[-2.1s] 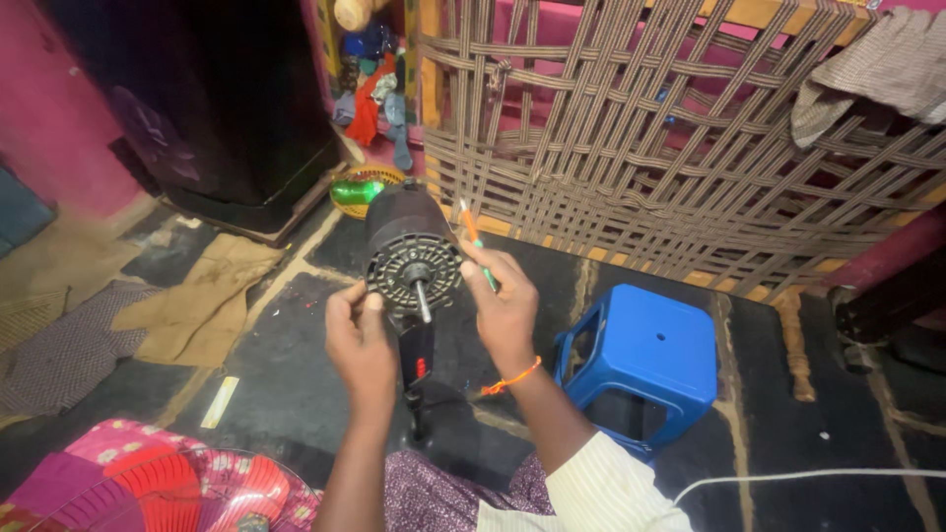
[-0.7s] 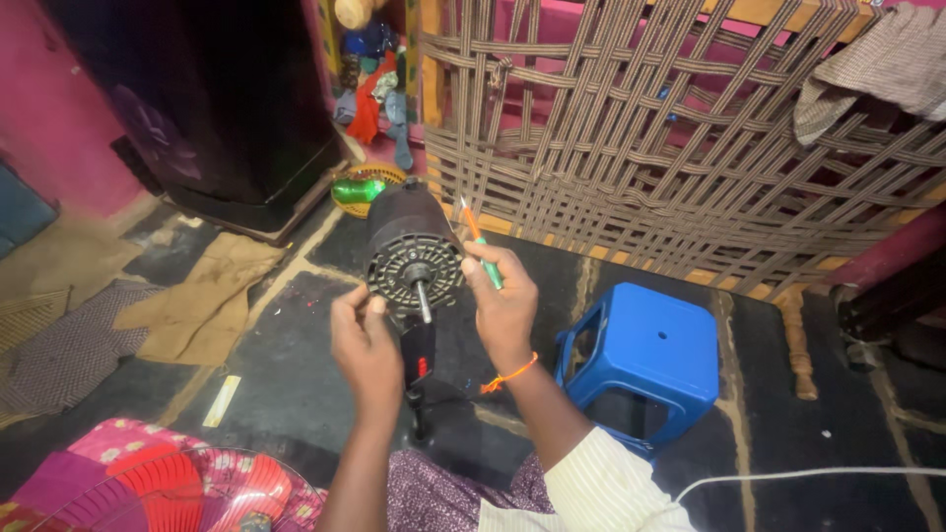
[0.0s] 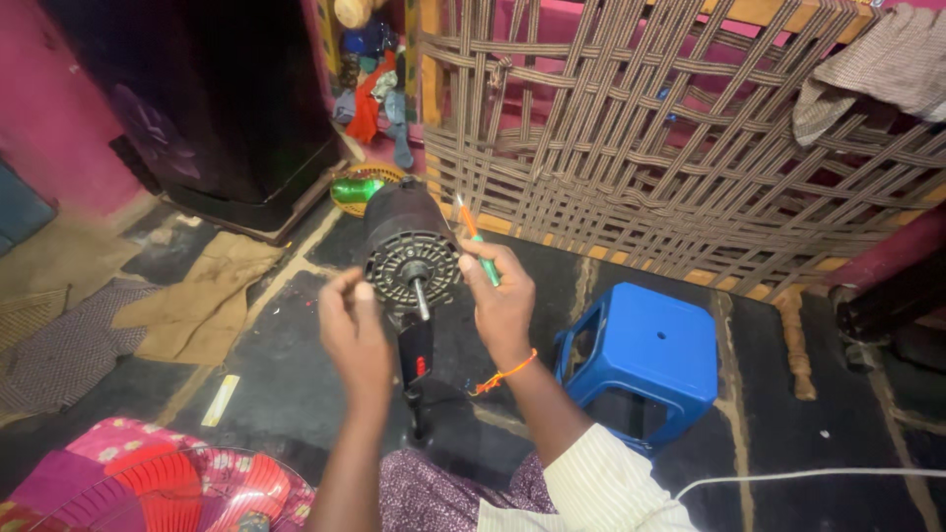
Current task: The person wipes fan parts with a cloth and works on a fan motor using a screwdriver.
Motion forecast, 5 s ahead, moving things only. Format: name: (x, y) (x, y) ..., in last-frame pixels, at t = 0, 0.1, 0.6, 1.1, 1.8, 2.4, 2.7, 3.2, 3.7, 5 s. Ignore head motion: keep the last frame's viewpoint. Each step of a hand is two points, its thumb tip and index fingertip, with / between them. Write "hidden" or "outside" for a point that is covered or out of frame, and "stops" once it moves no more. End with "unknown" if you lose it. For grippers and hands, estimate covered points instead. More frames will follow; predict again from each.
left hand: (364, 288)/(360, 276) (359, 273)/(352, 251) (360, 271)/(366, 212) (366, 262)/(364, 221) (367, 264)/(362, 219) (408, 290)/(361, 218) (407, 289)/(361, 218) (410, 297)/(357, 222) (410, 296)/(360, 249) (374, 276)/(360, 247)
right hand: (465, 261)/(465, 245) (464, 261)/(465, 246) (461, 260)/(456, 226) (457, 256)/(453, 230) (457, 258)/(451, 232) (456, 260)/(450, 235) (439, 279)/(449, 232) (435, 290)/(450, 234) (431, 305)/(459, 241) (461, 265)/(455, 233)

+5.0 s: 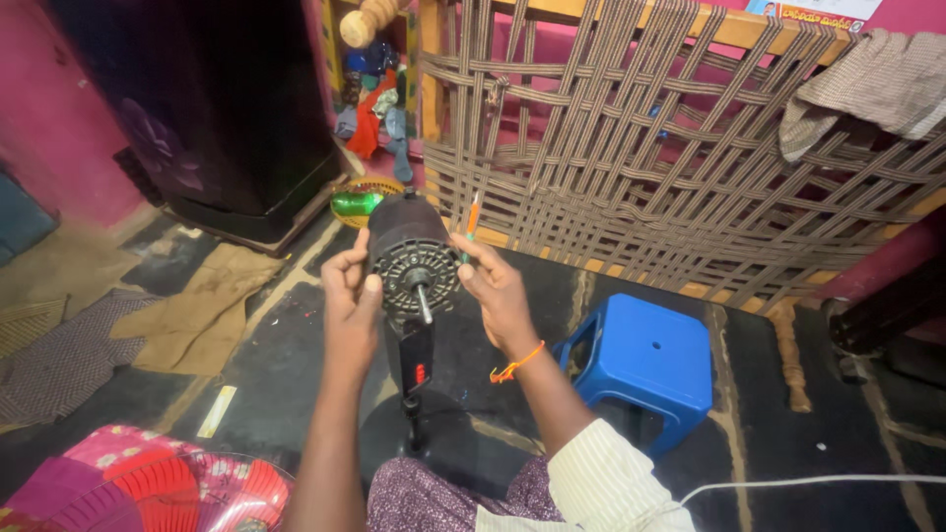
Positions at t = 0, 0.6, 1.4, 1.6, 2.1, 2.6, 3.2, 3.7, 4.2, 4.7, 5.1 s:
green and orange screwdriver: (471, 229) (471, 232) (480, 248) (481, 249) (481, 251) (480, 254) (481, 253) (480, 253) (478, 258) (487, 255) (479, 223)
left hand: (378, 279)/(365, 251) (381, 282)/(373, 258) (384, 287)/(367, 255) (377, 287)/(368, 256) (395, 293)/(370, 261) (376, 287)/(370, 264) (390, 295)/(377, 274) (415, 307)/(411, 274) (428, 301)/(409, 278) stops
right hand: (462, 269)/(456, 239) (461, 269)/(456, 242) (452, 290)/(463, 253) (454, 292)/(464, 255) (453, 293)/(465, 259) (455, 289)/(465, 262) (457, 287)/(465, 259) (454, 287)/(462, 258) (448, 293)/(460, 266) (452, 292)/(469, 256) (469, 250)/(460, 232)

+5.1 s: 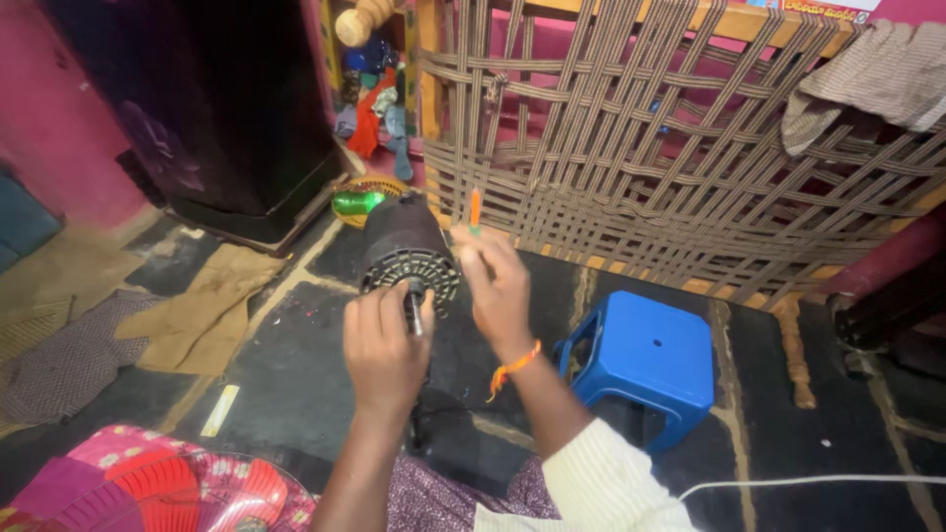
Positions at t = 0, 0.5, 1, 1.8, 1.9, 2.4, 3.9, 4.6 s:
green and orange screwdriver: (475, 225) (398, 177) (409, 184) (408, 187) (407, 183) (431, 178) (432, 341) (443, 340)
left hand: (426, 297)/(405, 284) (427, 301)/(405, 286) (427, 304)/(408, 288) (429, 303)/(410, 291) (429, 306)/(410, 291) (414, 308)/(405, 286) (372, 300)/(359, 275) (387, 301)/(379, 303)
right hand: (465, 252)/(455, 234) (409, 207)/(398, 196) (410, 200)/(407, 199) (410, 201)/(407, 202) (410, 201)/(407, 200) (432, 202)/(427, 196) (427, 347)/(431, 334) (440, 348)/(442, 330)

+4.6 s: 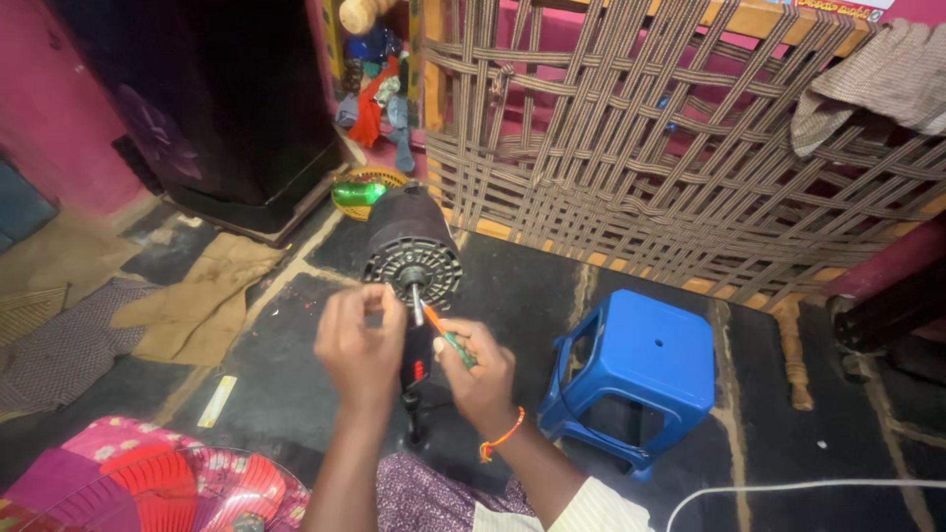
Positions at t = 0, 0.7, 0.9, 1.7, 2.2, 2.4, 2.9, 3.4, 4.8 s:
green and orange screwdriver: (445, 334) (442, 337) (444, 335) (419, 330) (409, 332) (407, 330) (411, 322) (395, 225) (375, 221)
left hand: (388, 294)/(380, 296) (394, 297)/(387, 297) (366, 298)/(360, 287) (357, 280)/(362, 253) (363, 284)/(363, 254) (362, 286)/(361, 254) (360, 288)/(362, 255) (367, 307)/(368, 287) (368, 303)/(360, 278)
right hand: (441, 342)/(444, 324) (438, 345)/(442, 326) (440, 342)/(443, 322) (420, 343)/(423, 326) (404, 342)/(407, 323) (403, 339)/(407, 318) (409, 329)/(411, 313) (401, 247)/(397, 215) (386, 237)/(379, 214)

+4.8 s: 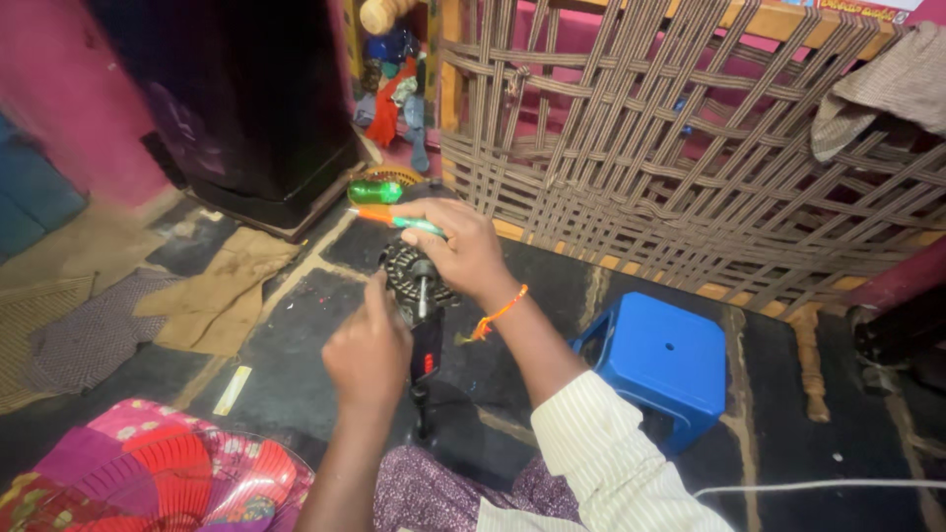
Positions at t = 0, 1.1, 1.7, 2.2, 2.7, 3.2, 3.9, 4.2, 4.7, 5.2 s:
green and orange screwdriver: (396, 220) (400, 221) (400, 225) (401, 225) (403, 232) (408, 232) (487, 219) (508, 276) (500, 288) (500, 293)
left hand: (387, 300)/(380, 276) (390, 308)/(378, 283) (421, 333)/(385, 292) (406, 309)/(379, 289) (393, 266)/(372, 232) (408, 277)/(374, 237) (407, 241)/(420, 209) (417, 232)/(434, 219) stops
right hand: (406, 236)/(400, 214) (408, 237)/(402, 213) (407, 239)/(403, 216) (411, 239)/(406, 216) (415, 246)/(406, 224) (420, 241)/(407, 224) (493, 240)/(490, 211) (509, 284)/(510, 263) (493, 286)/(501, 276) (493, 292)/(495, 281)

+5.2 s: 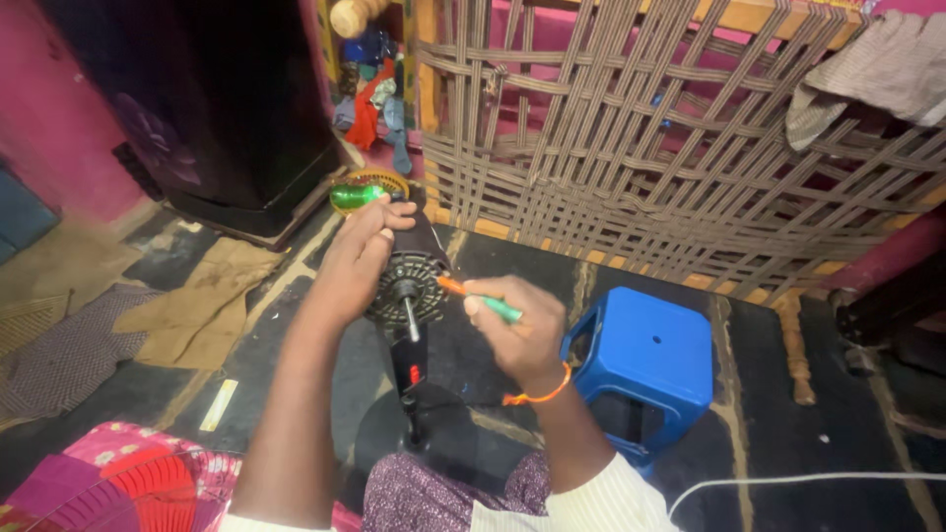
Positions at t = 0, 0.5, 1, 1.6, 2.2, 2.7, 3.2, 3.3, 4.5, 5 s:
green and orange screwdriver: (477, 297) (480, 298) (481, 282) (481, 300) (453, 292) (484, 279) (489, 282) (483, 278) (459, 280) (487, 272)
left hand: (384, 236)/(406, 228) (384, 235)/(406, 228) (415, 264)/(424, 246) (394, 243)/(401, 252) (397, 246)/(402, 254) (396, 244)/(401, 250) (405, 249)/(414, 248) (408, 252)/(420, 244) (404, 255)/(405, 266) (405, 255)/(404, 266)
right hand: (470, 297)/(471, 285) (476, 298)/(480, 289) (487, 286)/(484, 273) (478, 301)/(480, 290) (446, 291)/(452, 278) (481, 277)/(481, 274) (491, 281)/(489, 276) (485, 278)/(482, 271) (453, 281)/(457, 268) (479, 273)/(479, 261)

